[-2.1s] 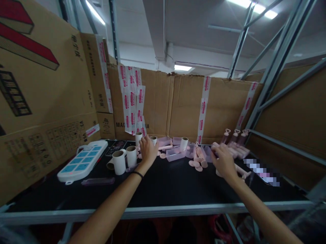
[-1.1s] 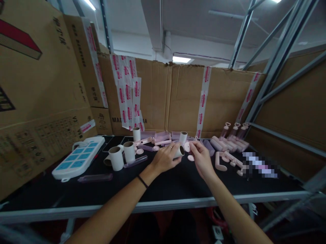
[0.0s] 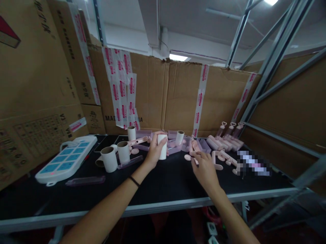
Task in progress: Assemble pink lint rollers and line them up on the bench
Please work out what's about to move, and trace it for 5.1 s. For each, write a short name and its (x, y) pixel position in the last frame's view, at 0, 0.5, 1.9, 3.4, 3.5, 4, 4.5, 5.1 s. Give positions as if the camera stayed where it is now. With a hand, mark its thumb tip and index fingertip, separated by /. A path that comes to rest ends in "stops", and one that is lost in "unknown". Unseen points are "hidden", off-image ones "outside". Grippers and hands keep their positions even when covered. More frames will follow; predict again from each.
white lint paper roll: (162, 147) (159, 145) (173, 146) (156, 143) (155, 143) (155, 144) (159, 145) (163, 148)
round pink end cap: hidden (191, 163) (184, 151) hidden hidden hidden hidden hidden
pink roller frame: (196, 147) (196, 147) (196, 147) (196, 147) (196, 147) (196, 147) (196, 150) (172, 150)
left hand: (167, 139)/(165, 136) (155, 136)/(160, 139) (172, 144)/(167, 141) (152, 135)/(157, 136) (151, 134)/(157, 136) (154, 135)/(157, 135) (157, 137)/(160, 136) unknown
right hand: (193, 158)/(189, 154) (191, 170)/(190, 166) (184, 154)/(186, 147) (181, 158)/(178, 156) (181, 158)/(178, 156) (201, 150)/(204, 153) (200, 154)/(202, 155) (180, 143)/(172, 149)

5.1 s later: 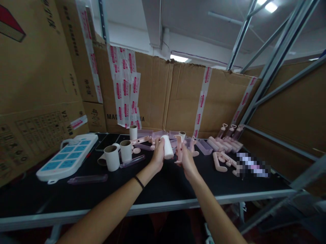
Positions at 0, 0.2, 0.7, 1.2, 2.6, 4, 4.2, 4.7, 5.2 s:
white lint paper roll: (167, 147) (168, 148) (168, 148) (172, 152) (177, 154) (177, 155) (177, 156) (171, 148) (166, 142)
pink roller frame: (179, 149) (177, 147) (177, 146) (177, 148) (181, 150) (181, 150) (181, 151) (177, 142) (168, 135)
right hand: (184, 142)/(176, 149) (179, 144)/(172, 146) (179, 142)/(174, 147) (178, 139)/(176, 143) (183, 140)/(181, 143) (183, 142)/(180, 143) (184, 142)/(180, 143) (180, 152)/(180, 146) (196, 149)/(197, 147)

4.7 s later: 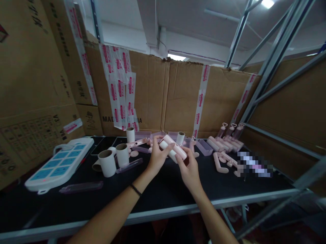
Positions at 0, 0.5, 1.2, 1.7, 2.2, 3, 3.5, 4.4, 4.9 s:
white lint paper roll: (170, 151) (164, 145) (161, 144) (157, 138) (162, 138) (151, 145) (158, 148) (160, 151) (176, 166)
pink roller frame: (175, 147) (166, 139) (163, 138) (156, 131) (158, 130) (159, 143) (165, 147) (168, 151) (181, 161)
translucent purple handle: (130, 165) (130, 165) (130, 165) (130, 165) (148, 159) (182, 146) (180, 146) (181, 148) (182, 149)
left hand: (173, 144)/(165, 139) (158, 135)/(158, 138) (155, 135)/(154, 138) (150, 134)/(150, 134) (156, 136)/(153, 134) (153, 132)/(152, 129) (164, 137)/(161, 133) (167, 139)/(163, 137) (176, 150)/(174, 144)
right hand: (178, 156)/(179, 149) (196, 151)/(197, 149) unknown

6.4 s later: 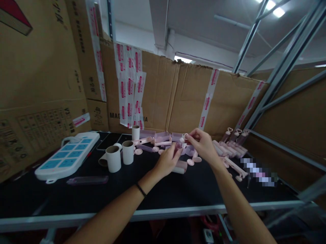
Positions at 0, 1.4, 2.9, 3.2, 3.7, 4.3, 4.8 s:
white lint paper roll: (178, 170) (179, 173) (180, 175) stops
pink roller frame: (181, 164) (183, 168) (184, 169) stops
left hand: (182, 150)/(182, 151) (184, 151)/(184, 145) (186, 153)/(186, 146) (186, 152)/(187, 148) (185, 153)/(187, 148) (186, 153)/(186, 147) (186, 152)/(185, 145)

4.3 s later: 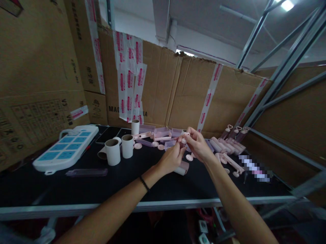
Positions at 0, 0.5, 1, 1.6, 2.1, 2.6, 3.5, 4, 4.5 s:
white lint paper roll: (180, 170) (181, 170) (161, 169) (152, 152) (151, 151) (151, 153) (153, 150) (153, 150) (165, 150)
pink roller frame: (184, 165) (185, 165) (167, 166) (159, 145) (158, 145) (158, 146) (158, 144) (158, 144) (166, 142)
translucent purple handle: (182, 147) (183, 147) (182, 145) hidden hidden hidden (184, 143) (171, 137) (156, 130)
pink heart-shaped handle cap: (184, 138) (184, 138) (189, 140) (188, 146) (187, 148) (187, 146) (190, 140) (185, 138) (153, 115)
left hand: (185, 148)/(186, 142) (186, 148)/(185, 140) (186, 148)/(181, 143) (187, 152)/(184, 150) (185, 154)/(182, 151) (186, 152)/(182, 148) (187, 146)/(186, 146) (183, 145)/(181, 145) (162, 120)/(157, 121)
right hand: (185, 134)/(188, 138) (185, 133)/(188, 139) (187, 140)/(192, 147) (189, 144)/(190, 152) (188, 146)/(190, 155) (189, 144)/(190, 151) (190, 139)/(192, 148) (185, 134)/(188, 145) (194, 143)/(191, 139)

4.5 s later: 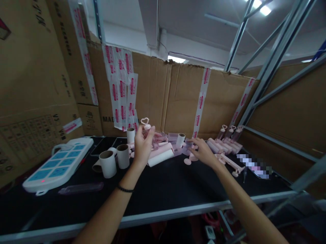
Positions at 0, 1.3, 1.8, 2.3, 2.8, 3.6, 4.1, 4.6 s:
white lint paper roll: (160, 158) (168, 164) (170, 168) (164, 170) (172, 164) (212, 142) (206, 143) (206, 144)
pink roller frame: (160, 150) (170, 156) (171, 161) (165, 164) (174, 158) (213, 139) (207, 140) (207, 140)
translucent purple handle: (150, 138) (165, 143) (168, 151) (166, 154) (180, 145) (214, 130) (208, 133) (212, 134)
pink heart-shaped handle cap: (146, 123) (166, 129) (168, 139) (167, 140) (185, 133) (214, 121) (210, 125) (215, 127)
translucent purple roller cover: (177, 150) (177, 150) (177, 150) (162, 172) (170, 168) (211, 144) (205, 145) (205, 146)
left hand: (155, 128)/(151, 129) (173, 136)/(168, 135) (175, 147)/(171, 144) (168, 149)/(165, 145) (169, 158)/(168, 151) (168, 159)/(169, 152) stops
right hand: (190, 147)/(187, 143) (189, 162)/(191, 165) (188, 164)/(188, 166) (168, 174)/(166, 157) (175, 165)/(172, 158) (214, 143)/(217, 141) (207, 145)/(210, 144) (208, 146)/(213, 145)

